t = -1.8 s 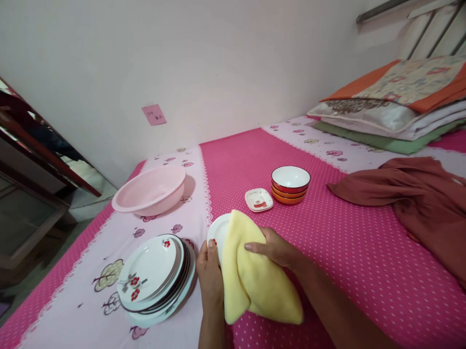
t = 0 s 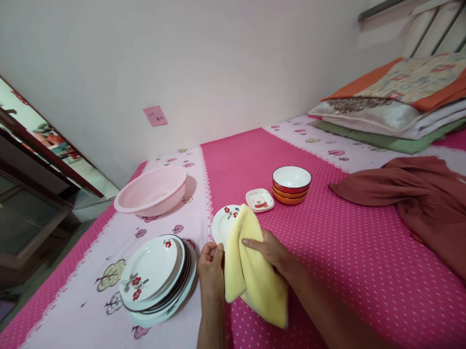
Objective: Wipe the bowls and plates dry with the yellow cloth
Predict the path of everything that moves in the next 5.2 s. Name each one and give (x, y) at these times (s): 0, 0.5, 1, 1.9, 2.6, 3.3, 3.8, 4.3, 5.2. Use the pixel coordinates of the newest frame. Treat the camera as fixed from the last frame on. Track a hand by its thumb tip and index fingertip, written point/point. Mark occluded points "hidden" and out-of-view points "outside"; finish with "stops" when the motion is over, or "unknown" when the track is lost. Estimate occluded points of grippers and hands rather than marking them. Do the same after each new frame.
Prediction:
yellow cloth: (252, 269) (250, 269) (251, 271) (251, 275) (265, 274) (269, 275) (271, 267) (279, 278) (264, 284)
small white floral saucer: (232, 229) (229, 230) (230, 230) (229, 234) (229, 234) (233, 234) (222, 241) (221, 239) (223, 208)
left hand: (224, 242)/(219, 248) (222, 243)/(218, 251) (228, 245)/(220, 253) (220, 244)/(217, 248) (221, 243)/(217, 247) (223, 244)/(218, 247) (212, 247)/(211, 253) (213, 248)/(211, 256) (215, 207)/(213, 209)
right hand: (241, 241)/(239, 235) (237, 246)/(236, 243) (240, 247)/(236, 242) (245, 267)/(233, 248) (252, 242)/(250, 220) (253, 236)/(251, 230) (263, 232)/(259, 228) (253, 251)/(258, 263) (245, 264)/(250, 269)

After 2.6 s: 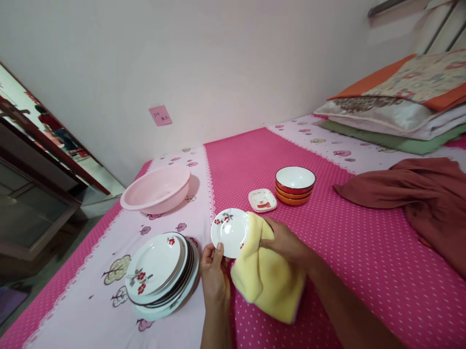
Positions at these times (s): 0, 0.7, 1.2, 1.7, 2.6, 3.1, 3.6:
yellow cloth: (267, 273) (270, 275) (273, 267) (281, 278) (265, 284) (268, 289) (271, 293)
small white floral saucer: (232, 233) (235, 233) (224, 239) (223, 238) (226, 207) stops
left hand: (223, 242)/(219, 245) (225, 242)/(220, 246) (214, 245)/(213, 251) (215, 246)/(213, 254) (217, 207)/(216, 208) (219, 236)/(224, 237) (110, 303)/(103, 323)
right hand: (254, 241)/(252, 219) (255, 235)/(253, 230) (265, 232)/(261, 228) (255, 250)/(260, 262) (247, 263)/(252, 268) (247, 263)/(256, 266) (246, 265)/(259, 264)

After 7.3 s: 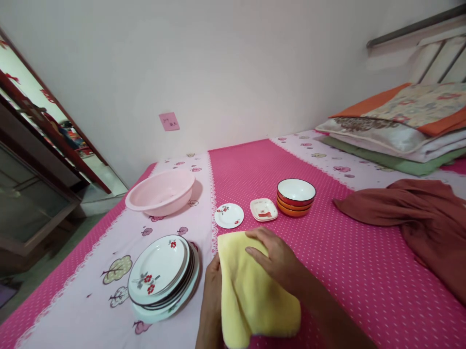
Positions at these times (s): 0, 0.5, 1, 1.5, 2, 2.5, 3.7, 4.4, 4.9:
yellow cloth: (253, 289) (265, 305) (269, 312) (267, 306) (264, 301) (267, 298) (279, 308) (273, 300) (277, 303)
white plate with red flowers: (239, 273) (248, 282) (248, 280) (248, 278) (238, 267) (242, 265) (253, 284) (247, 270) (249, 278)
left hand: (238, 259)/(238, 249) (248, 264)/(252, 263) (255, 271)/(256, 265) (237, 254)/(234, 266) (218, 249)/(219, 258) (232, 253)/(232, 251) (239, 256)/(243, 268) (233, 251)/(237, 260) (235, 252)/(241, 266)
right hand: (249, 247)/(244, 237) (249, 279)/(246, 253) (250, 289)/(254, 281) (246, 270)/(246, 266) (240, 257)/(238, 252) (251, 255)/(244, 253) (257, 267)/(249, 267) (254, 255)/(248, 255) (253, 263)/(247, 262)

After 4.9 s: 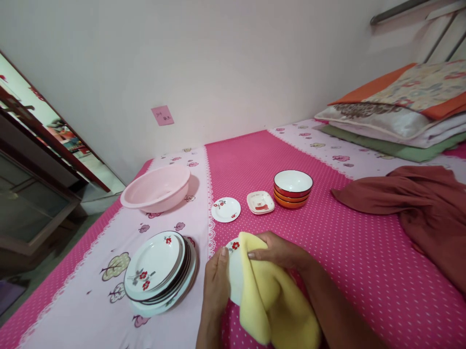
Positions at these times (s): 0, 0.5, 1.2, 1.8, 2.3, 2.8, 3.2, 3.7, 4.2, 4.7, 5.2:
yellow cloth: (271, 295) (269, 290) (266, 290) (273, 294) (262, 275) (249, 251) (246, 254) (245, 255) (248, 251) (250, 261) (249, 251)
white plate with red flowers: (244, 271) (243, 262) (237, 258) (245, 270) (239, 246) (230, 239) (231, 240) (234, 240) (238, 239) (232, 236) (242, 238)
left hand: (228, 246)/(236, 259) (226, 245)/(232, 255) (218, 245)/(227, 256) (226, 244)/(240, 250) (225, 243)/(229, 236) (224, 245)/(220, 233) (223, 245)/(219, 233) (226, 246)/(224, 233) (230, 246)/(228, 233) (225, 245)/(219, 231) (239, 248)/(235, 235)
right hand: (247, 256)/(242, 255) (250, 250)/(245, 247) (243, 248)/(238, 245) (249, 253)/(244, 250) (247, 232)/(244, 217) (243, 237)/(235, 224) (241, 246)/(232, 237) (235, 249)/(221, 238) (242, 232)/(234, 225) (248, 249)/(236, 248) (244, 237)/(234, 237)

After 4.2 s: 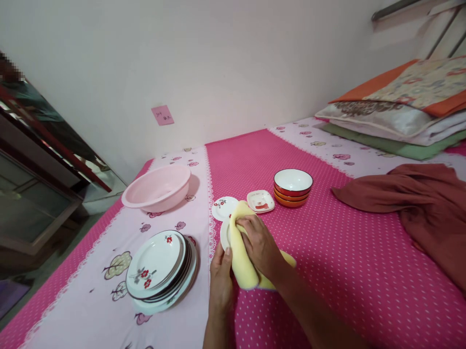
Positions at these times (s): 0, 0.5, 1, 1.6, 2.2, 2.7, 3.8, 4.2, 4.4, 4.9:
yellow cloth: (248, 250) (250, 260) (249, 250) (252, 260) (250, 253) (255, 254) (297, 241) (283, 252) (286, 244) (259, 272)
white plate with red flowers: (238, 238) (232, 235) (242, 237) (233, 236) (240, 237) (243, 241) (225, 237) (219, 239) (235, 240) (241, 250)
left hand: (230, 245)/(228, 232) (225, 244)/(219, 230) (239, 247)/(235, 234) (227, 245)/(221, 231) (236, 246)/(232, 234) (235, 246)/(233, 237) (215, 244)/(211, 234) (210, 245)/(205, 235) (225, 244)/(224, 233) (242, 251)/(241, 244)
right hand: (242, 231)/(234, 224) (248, 248)/(236, 247) (244, 236)/(234, 236) (251, 249)/(239, 247) (246, 240)/(237, 243) (244, 231)/(239, 224) (296, 199)/(281, 190) (289, 214)/(282, 206) (278, 207)/(271, 197) (258, 224)/(253, 217)

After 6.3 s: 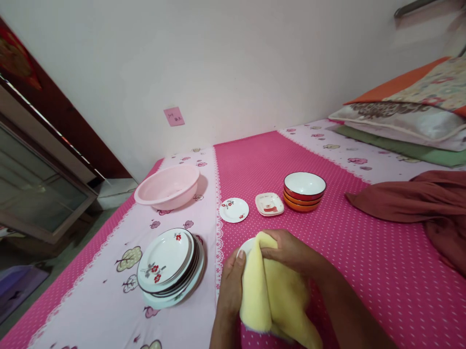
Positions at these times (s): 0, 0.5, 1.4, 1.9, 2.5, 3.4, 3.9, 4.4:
yellow cloth: (274, 291) (277, 289) (265, 284) (276, 296) (267, 284) (266, 285) (274, 278) (270, 278)
white plate with red flowers: (254, 266) (253, 260) (237, 254) (253, 274) (241, 253) (236, 250) (245, 247) (243, 240)
left hand: (245, 248)/(251, 252) (240, 247)/(243, 245) (224, 245)/(231, 247) (240, 248)/(246, 262) (224, 243)/(232, 252) (220, 243)/(228, 244) (234, 246)/(237, 255) (233, 244)/(235, 241)
right hand: (258, 252)/(261, 251) (261, 251)/(262, 250) (246, 248)/(244, 244) (255, 261)/(256, 259) (250, 247)/(247, 244) (249, 251)/(246, 250) (257, 239)/(255, 236) (254, 241)/(252, 237)

